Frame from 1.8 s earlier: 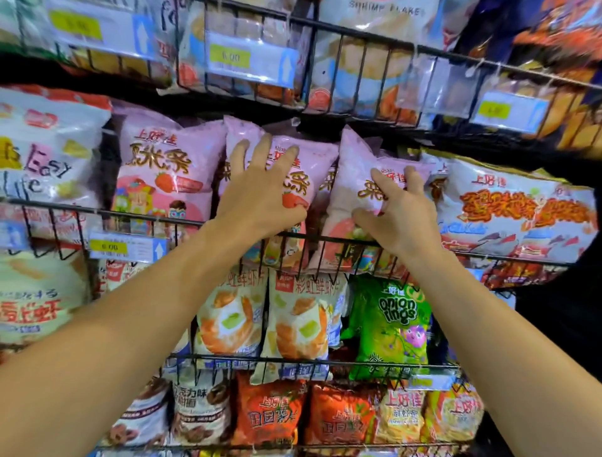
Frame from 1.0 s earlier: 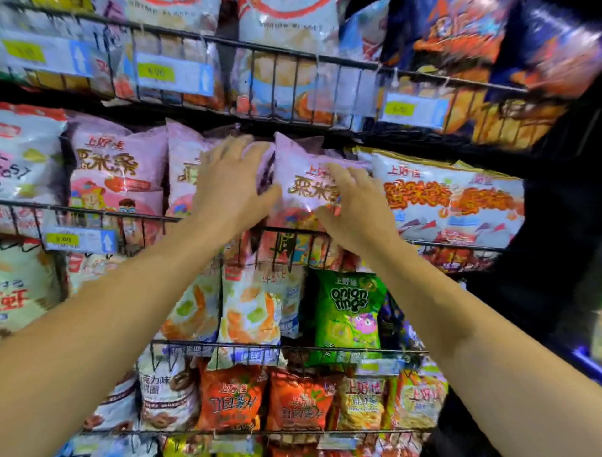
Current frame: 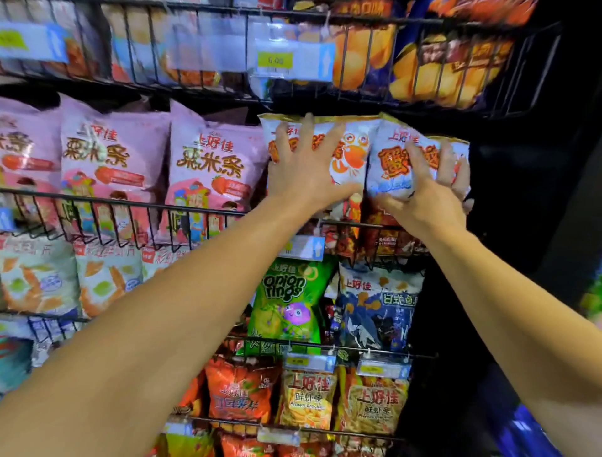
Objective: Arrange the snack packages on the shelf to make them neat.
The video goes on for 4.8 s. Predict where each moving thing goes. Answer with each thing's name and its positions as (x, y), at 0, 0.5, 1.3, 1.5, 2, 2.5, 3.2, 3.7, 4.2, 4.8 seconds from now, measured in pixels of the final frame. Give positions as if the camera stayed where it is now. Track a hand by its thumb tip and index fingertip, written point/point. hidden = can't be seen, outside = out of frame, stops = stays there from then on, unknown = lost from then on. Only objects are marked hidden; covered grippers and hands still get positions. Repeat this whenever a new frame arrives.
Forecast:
pink corn stick snack bag: (212, 174) (212, 174) (214, 175) (203, 176) (206, 170) (211, 174) (193, 174) (166, 176) stops
pink corn stick snack bag: (111, 168) (111, 168) (111, 168) (111, 168) (111, 168) (111, 168) (110, 163) (128, 165) (118, 164) (106, 167)
pink corn stick snack bag: (26, 162) (26, 162) (26, 162) (26, 162) (26, 162) (26, 162) (26, 162) (26, 162) (26, 162) (38, 158)
left hand: (357, 186)/(337, 122) (359, 189)/(338, 123) (204, 165)/(203, 118) (187, 170)/(175, 115) (181, 183)/(182, 127) (182, 189)/(190, 131) (112, 159)/(108, 109) (96, 163)/(74, 111) (85, 169)/(73, 112) outside
right hand: (376, 193)/(408, 141) (375, 204)/(399, 154) (208, 190)/(221, 143) (200, 188)/(214, 134) (210, 185)/(226, 129) (214, 196)/(223, 141) (183, 178)/(195, 134) (102, 177)/(125, 123) (100, 181)/(119, 133) (23, 173)/(19, 123)

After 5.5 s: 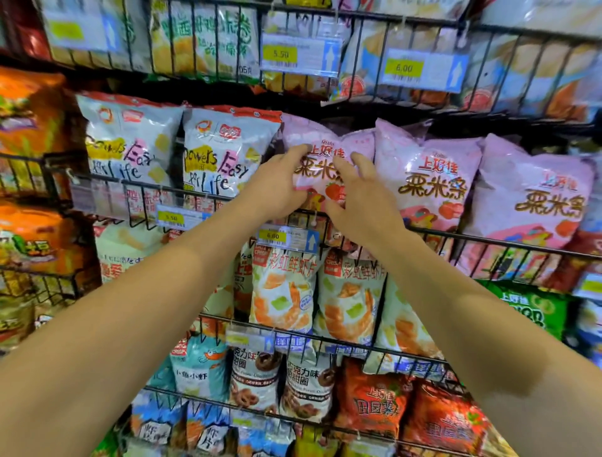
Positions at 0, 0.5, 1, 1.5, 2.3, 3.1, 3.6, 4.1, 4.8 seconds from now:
pink corn stick snack bag: (322, 179) (321, 192) stops
white Powers Easy bag with red trim: (301, 38) (301, 38) (301, 38) (317, 13) (309, 8) (310, 10) outside stops
left hand: (305, 192)/(307, 143) (322, 102)/(316, 54) outside outside outside outside outside outside outside
right hand: (328, 196)/(337, 153) (355, 138)/(368, 88) (347, 5)/outside outside outside outside outside outside outside

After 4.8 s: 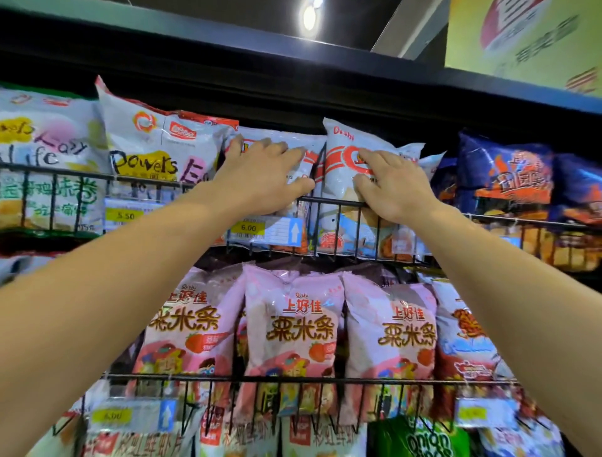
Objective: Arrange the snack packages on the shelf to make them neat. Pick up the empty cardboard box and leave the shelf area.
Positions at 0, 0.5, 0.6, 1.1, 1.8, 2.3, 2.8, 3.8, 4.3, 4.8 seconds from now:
dark blue potato chip bag: (503, 198) (503, 198) (503, 198) (495, 195) (502, 199) (521, 202) (570, 207) outside hidden hidden
dark blue potato chip bag: (576, 212) (576, 212) (576, 212) (567, 206) (565, 211) (581, 213) outside outside hidden hidden
left hand: (310, 176)/(302, 144) (388, 157)/(373, 125) (442, 166)/(417, 136) (563, 201)/(546, 154) (532, 206)/(533, 158) (539, 202)/(536, 154) (572, 226)/(535, 180) unknown
right hand: (361, 172)/(363, 149) (420, 174)/(420, 146) (476, 183)/(471, 158) (569, 210)/(578, 181) (556, 213)/(562, 174) (555, 208)/(573, 165) (583, 238)/(588, 196) unknown

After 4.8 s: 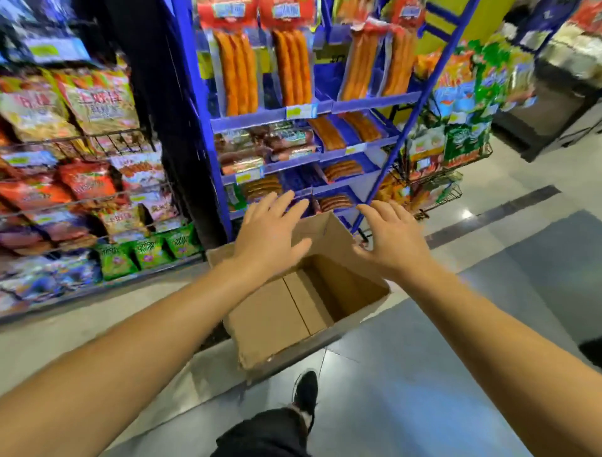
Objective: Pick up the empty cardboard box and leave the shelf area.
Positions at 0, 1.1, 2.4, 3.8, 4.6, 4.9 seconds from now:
empty cardboard box: (293, 297) (293, 297) (293, 296) outside outside hidden
left hand: (310, 233)/(304, 194) (360, 277)/(334, 287) (336, 331)/(319, 340) outside unknown
right hand: (350, 243)/(359, 204) (345, 227)/(318, 214) (282, 233)/(265, 231) outside unknown

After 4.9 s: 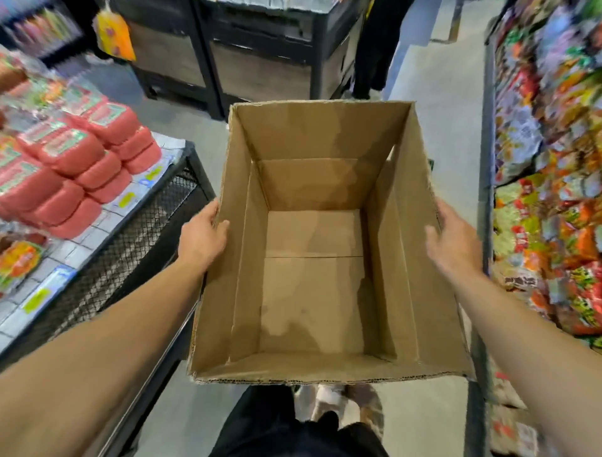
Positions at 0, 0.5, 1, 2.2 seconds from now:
empty cardboard box: (325, 247) (294, 114) (238, 59) (138, 119)
left hand: (225, 222)/(226, 195) (223, 109)/(221, 94) (180, 64)/(174, 55) (113, 141)/(103, 138)
right hand: (429, 226)/(433, 196) (362, 86)/(360, 66) (280, 28)/(272, 16) (163, 99)/(155, 94)

